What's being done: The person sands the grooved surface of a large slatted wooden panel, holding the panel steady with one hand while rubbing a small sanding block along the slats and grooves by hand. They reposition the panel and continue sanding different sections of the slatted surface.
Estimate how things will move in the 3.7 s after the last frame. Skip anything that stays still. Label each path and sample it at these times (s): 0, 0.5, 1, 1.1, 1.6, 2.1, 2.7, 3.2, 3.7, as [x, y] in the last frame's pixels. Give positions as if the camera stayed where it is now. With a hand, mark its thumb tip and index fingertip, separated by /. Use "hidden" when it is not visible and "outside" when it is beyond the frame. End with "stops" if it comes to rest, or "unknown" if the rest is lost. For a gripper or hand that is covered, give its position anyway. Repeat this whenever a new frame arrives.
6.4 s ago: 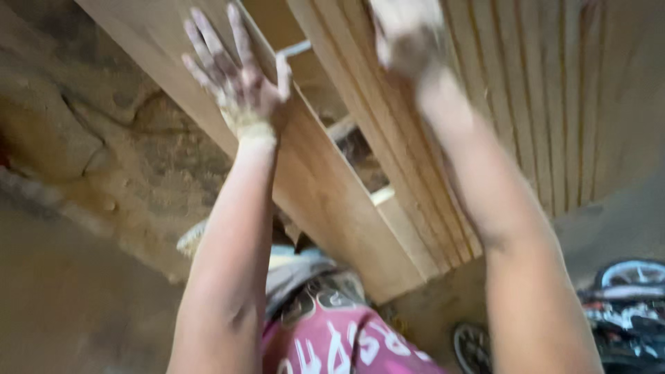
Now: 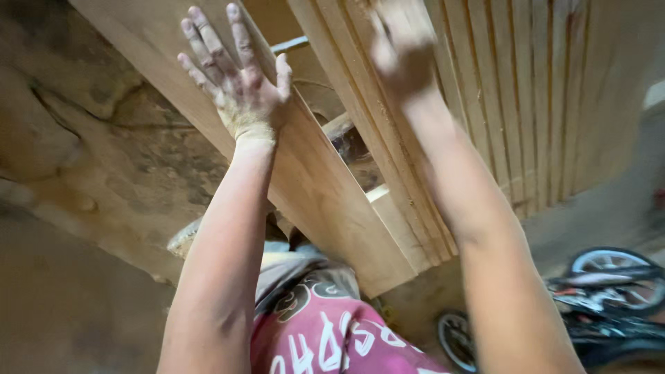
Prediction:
small dark brown sanding block: hidden [414, 125] outside outside outside outside outside outside outside
left hand: [275, 61]/[230, 15] [261, 54]/[216, 8] [274, 46]/outside [280, 41]/outside [308, 70]/[273, 12] [235, 51]/outside [209, 3]/outside [207, 15]/outside [209, 29]/outside
right hand: [375, 20]/[378, 24] [404, 108]/[408, 111] outside outside outside outside outside outside outside

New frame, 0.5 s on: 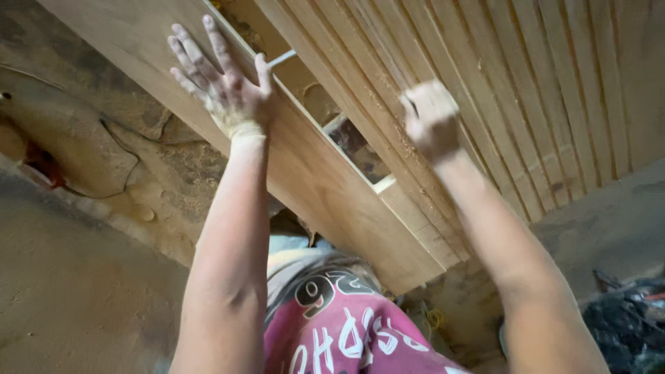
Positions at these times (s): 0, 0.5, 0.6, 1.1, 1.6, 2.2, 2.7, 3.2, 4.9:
small dark brown sanding block: [412, 106] outside outside outside outside outside outside outside hidden
left hand: [257, 59]/[206, 23] [266, 49]/[208, 9] [270, 42]/[208, 3] [297, 66]/[254, 16] [229, 59]/outside [202, 19]/outside [202, 30]/outside [207, 43]/outside outside
right hand: [399, 90]/[403, 93] outside outside outside outside outside outside outside unknown

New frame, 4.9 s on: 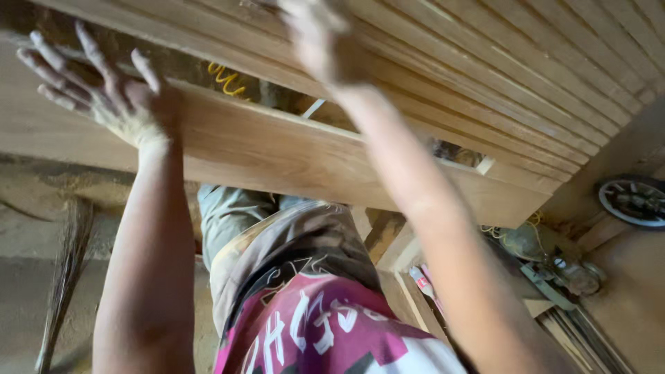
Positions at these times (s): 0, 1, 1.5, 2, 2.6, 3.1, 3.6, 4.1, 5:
small dark brown sanding block: hidden hidden [395, 75] [427, 92] [439, 100] [441, 93] [439, 86] [432, 86] [439, 85]
left hand: [131, 53]/[78, 24] [115, 58]/[62, 38] [119, 53]/[83, 35] [124, 55]/[95, 46] [126, 63]/[78, 46] unknown

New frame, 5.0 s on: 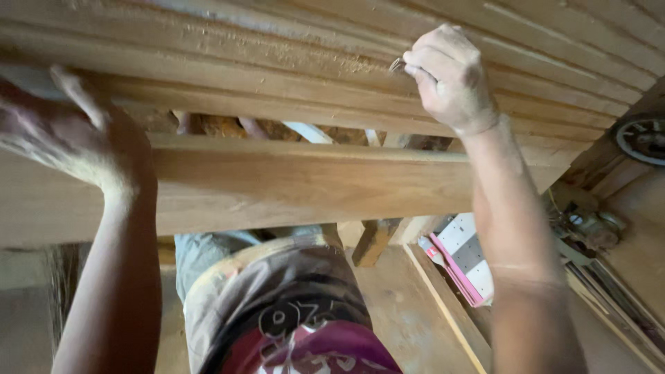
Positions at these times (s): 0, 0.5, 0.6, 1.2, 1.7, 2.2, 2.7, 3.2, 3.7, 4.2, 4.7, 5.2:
small dark brown sanding block: [416, 62] [380, 50] [397, 55] [381, 53] [377, 58] [380, 64] [372, 58] hidden hidden hidden hidden hidden
left hand: [67, 84]/outside [72, 88]/outside [79, 95]/outside [323, 93]/[315, 26] [375, 68]/[385, 62] [383, 69]/[389, 77] [383, 70]/[382, 73] [362, 72]/[360, 72] [388, 75]/[392, 75] [369, 68]/[367, 74] [373, 65]/[373, 73] [381, 71]/[389, 74]
right hand: [394, 55]/[392, 61] [386, 47]/[380, 60] [395, 51]/[391, 64] [458, 107]/[479, 97] [437, 142]/[464, 147] [450, 149]/[478, 152] [453, 149]/[480, 152] [447, 151]/[479, 152] [449, 149]/[477, 152] [450, 146]/[481, 151] stops

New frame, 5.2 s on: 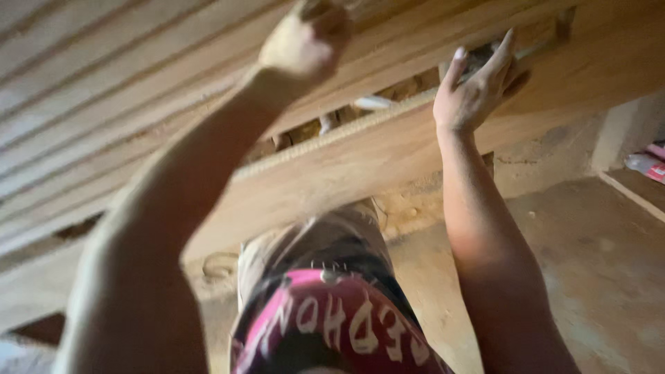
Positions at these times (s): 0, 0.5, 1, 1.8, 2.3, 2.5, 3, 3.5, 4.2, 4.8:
small dark brown sanding block: hidden hidden hidden hidden hidden hidden hidden [355, 13] [276, 163] [215, 126]
left hand: [321, 43]/[326, 41] [322, 41]/[328, 35] [309, 42]/[313, 45] [340, 28]/[340, 27] [324, 44]/[330, 37] [287, 51]/[292, 48] [331, 38]/[334, 32] [390, 30]/[398, 9] [251, 155]/[259, 164] [146, 173]/[127, 175]
right hand: [464, 51]/[517, 31] [463, 48]/[516, 27] [461, 47]/[514, 27] [461, 50]/[514, 29] [465, 47]/[516, 27] [463, 45]/[516, 24] [461, 45]/[513, 23] [462, 36]/[517, 13] [286, 160]/[291, 162] [216, 132]/[210, 129]

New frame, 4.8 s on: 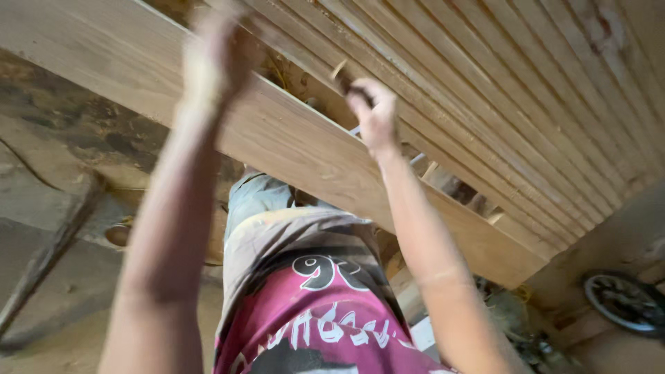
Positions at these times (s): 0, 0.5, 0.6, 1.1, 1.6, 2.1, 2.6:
small dark brown sanding block: [357, 91] [385, 59] [385, 61] outside [308, 1] [325, 14] [322, 7]
right hand: [352, 94]/[348, 87] [379, 62]/[382, 46] [381, 61]/[383, 47] outside [320, 15]/[313, 4] [337, 17]/[327, 14] [334, 14]/[328, 10]

